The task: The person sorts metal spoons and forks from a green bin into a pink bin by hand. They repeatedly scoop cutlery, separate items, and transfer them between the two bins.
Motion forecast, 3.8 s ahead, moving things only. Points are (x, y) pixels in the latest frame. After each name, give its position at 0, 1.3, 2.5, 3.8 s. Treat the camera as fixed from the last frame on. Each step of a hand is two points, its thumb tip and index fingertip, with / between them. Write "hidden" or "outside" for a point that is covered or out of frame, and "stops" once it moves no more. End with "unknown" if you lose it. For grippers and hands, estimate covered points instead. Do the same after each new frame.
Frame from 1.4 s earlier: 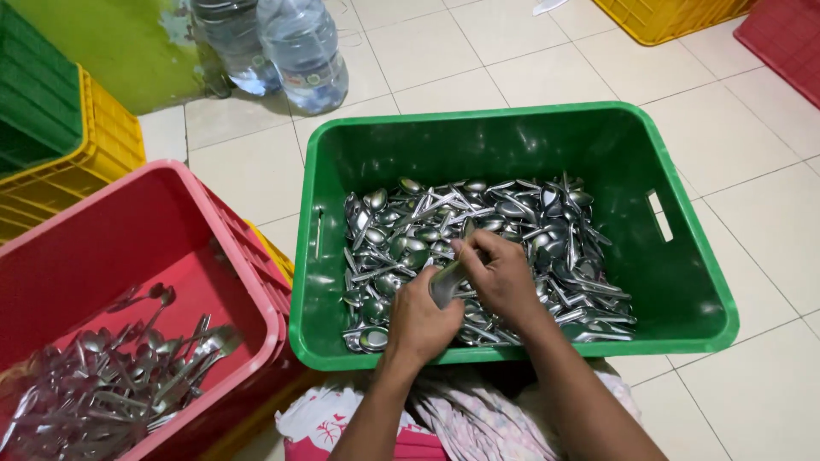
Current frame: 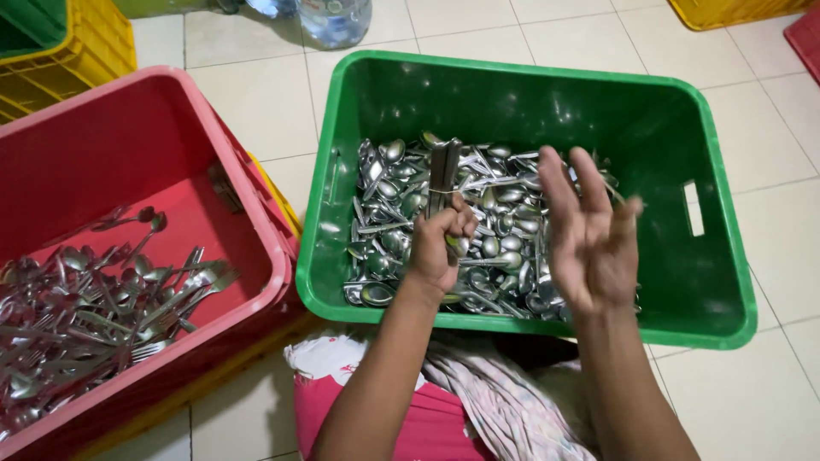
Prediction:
bundle of metal spoons with rubber band: (443, 199) (411, 211) (441, 228) (468, 247)
left hand: (463, 228)/(463, 209) (435, 226)/(434, 220) (443, 257)/(446, 235) (449, 265)/(459, 242)
right hand: (635, 210)/(582, 153) (487, 283)/(458, 264) (465, 284)/(459, 274) (510, 251)/(506, 217)

